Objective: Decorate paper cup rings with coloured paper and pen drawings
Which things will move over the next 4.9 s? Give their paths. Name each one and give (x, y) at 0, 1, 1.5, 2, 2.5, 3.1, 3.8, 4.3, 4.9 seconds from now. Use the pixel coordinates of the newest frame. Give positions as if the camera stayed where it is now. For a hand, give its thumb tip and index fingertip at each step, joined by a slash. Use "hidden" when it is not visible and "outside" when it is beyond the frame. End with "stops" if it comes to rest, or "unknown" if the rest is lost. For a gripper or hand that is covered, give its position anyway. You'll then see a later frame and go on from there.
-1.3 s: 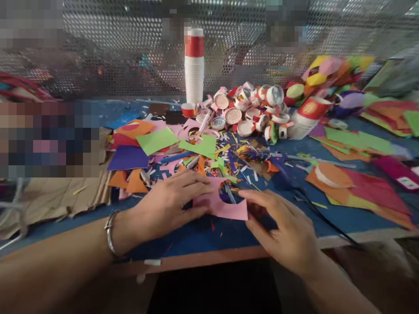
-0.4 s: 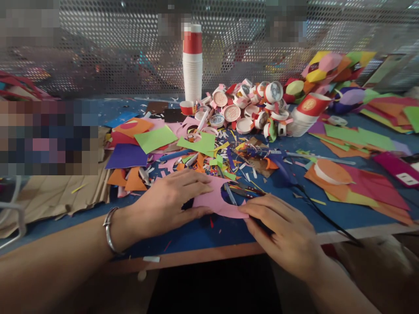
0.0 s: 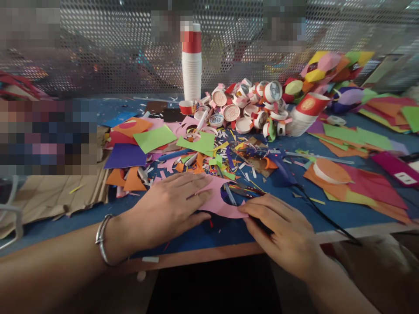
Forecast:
pink paper piece with curved cut-out: (217, 198) (218, 195) (221, 181) (210, 163) (205, 167) (208, 168) (214, 179) (212, 184) (212, 191)
white round paper cup base: hidden hidden (219, 197) (218, 190) (217, 192) (213, 190) (209, 203) (208, 209) (206, 215)
left hand: (210, 212)/(214, 192) (202, 207)/(214, 209) (205, 202)/(206, 199) (203, 182)/(197, 184) (210, 195)/(212, 182) (208, 180)/(211, 187) (212, 194)/(203, 203) (211, 199)/(206, 206) (210, 205)/(203, 213)
right hand: (249, 213)/(238, 212) (251, 214)/(240, 213) (246, 205)/(243, 195) (228, 194)/(229, 189) (226, 192)/(229, 192) (218, 199)/(222, 195) (224, 192)/(225, 200) (222, 195)/(225, 204) (224, 195)/(230, 207)

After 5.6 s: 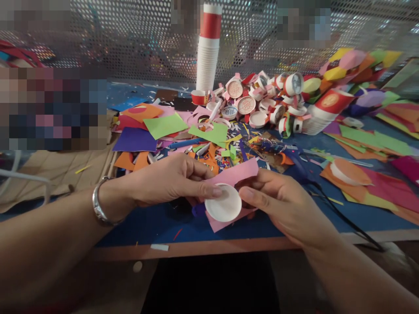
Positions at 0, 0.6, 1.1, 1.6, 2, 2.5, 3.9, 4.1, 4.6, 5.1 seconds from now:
pink paper piece with curved cut-out: (231, 178) (235, 179) (236, 171) (235, 165) (230, 163) (223, 166) (223, 172) (220, 173) (223, 169) (226, 175)
white round paper cup base: (223, 203) (230, 202) (229, 193) (230, 189) (227, 184) (225, 186) (221, 194) (221, 193) (220, 192) (222, 197)
left hand: (230, 193)/(217, 204) (233, 177)/(227, 189) (235, 196)/(240, 188) (235, 192)/(240, 186) (232, 186)/(235, 179) (230, 188)/(236, 184) (225, 173)/(225, 196) (233, 197)/(230, 198) (229, 195)/(226, 198) (225, 206)/(222, 194)
right hand: (236, 190)/(229, 183) (236, 186)/(229, 175) (236, 186)/(236, 176) (249, 178)/(249, 175) (254, 177)/(251, 175) (228, 198)/(232, 176) (225, 206)/(226, 182) (224, 207)/(227, 183) (240, 202)/(246, 177) (250, 192)/(248, 179)

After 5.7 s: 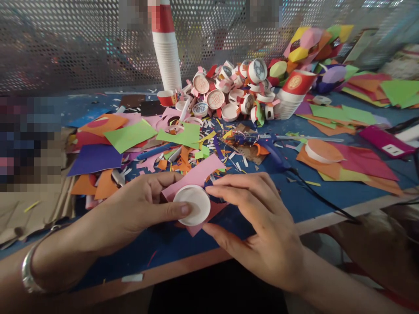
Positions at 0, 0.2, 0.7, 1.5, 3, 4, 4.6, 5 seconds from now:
pink paper piece with curved cut-out: (195, 179) (194, 177) (188, 182) (193, 171) (198, 169) (199, 189) (201, 184) (201, 178)
white round paper cup base: (192, 205) (192, 205) (190, 208) (189, 199) (190, 195) (197, 214) (201, 208) (197, 202)
left hand: (198, 212)/(200, 201) (197, 212)/(199, 201) (200, 211)/(199, 206) (195, 201)/(198, 179) (198, 194)/(193, 173) (202, 207)/(198, 165) (201, 215)/(205, 206) (196, 185)/(208, 182)
right hand: (208, 221)/(209, 191) (205, 217)/(207, 192) (202, 217)/(206, 194) (224, 199)/(221, 187) (225, 198)/(220, 195) (211, 203)/(220, 184) (216, 195)/(226, 182) (212, 195)/(224, 182)

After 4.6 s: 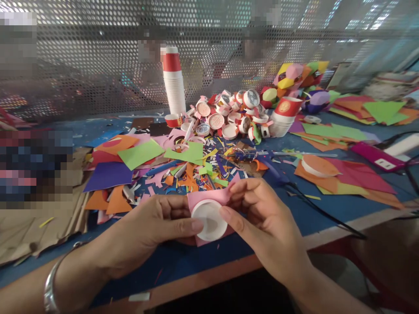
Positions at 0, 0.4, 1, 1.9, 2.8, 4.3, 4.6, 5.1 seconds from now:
pink paper piece with curved cut-out: (208, 197) (208, 192) (205, 194) (209, 184) (201, 177) (193, 174) stops
white round paper cup base: (209, 220) (205, 214) (203, 219) (194, 202) (188, 194) (186, 189) stops
blue hot glue gun: (270, 168) (270, 168) (270, 168) (270, 168) (290, 151) (243, 159) stops
left hand: (210, 226)/(212, 219) (205, 198)/(214, 196) (217, 232)/(199, 178) (205, 215)/(195, 186) (192, 204)/(188, 181) (185, 201)/(181, 177) stops
right hand: (222, 208)/(231, 195) (219, 207)/(230, 196) (218, 211)/(231, 197) (276, 174)/(280, 173) (294, 154)/(290, 154) (235, 169)/(243, 183) (236, 171)/(238, 179) (237, 171)/(247, 181)

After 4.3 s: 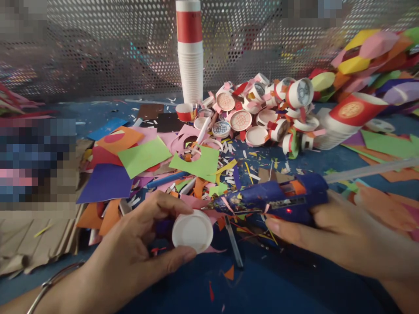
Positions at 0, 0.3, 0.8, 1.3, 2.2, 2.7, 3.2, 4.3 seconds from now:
pink paper piece with curved cut-out: (204, 208) (205, 209) (205, 209) (205, 205) (202, 199) (205, 197) (218, 213) (224, 215)
white round paper cup base: (192, 232) (193, 233) (193, 232) (192, 229) (188, 224) (190, 220) (200, 237) (200, 230)
blue hot glue gun: (278, 197) (276, 198) (278, 199) (282, 200) (285, 201) hidden hidden (270, 183)
left hand: (190, 248)/(188, 214) (191, 248)/(189, 217) (191, 244)/(187, 215) (192, 245)/(189, 218) (185, 240)/(182, 210) (194, 233)/(190, 205) (198, 252)/(196, 220) (202, 241)/(191, 200)
right hand: (266, 216)/(272, 233) (267, 220)/(267, 230) (269, 218)/(281, 234) (274, 220)/(306, 243) (278, 221)/(299, 235) unknown

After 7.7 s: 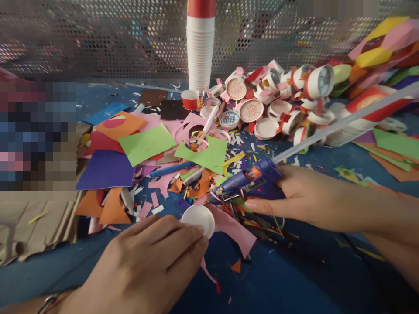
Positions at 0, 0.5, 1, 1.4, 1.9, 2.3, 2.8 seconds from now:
blue hot glue gun: hidden hidden (272, 192) (277, 184) (310, 181) (315, 177) (317, 172)
left hand: (193, 272)/(212, 251) (207, 295)/(216, 251) (189, 262)/(214, 253) (194, 257)/(208, 252) (203, 259)/(211, 256) (196, 241)/(201, 233) (201, 190)/(199, 185)

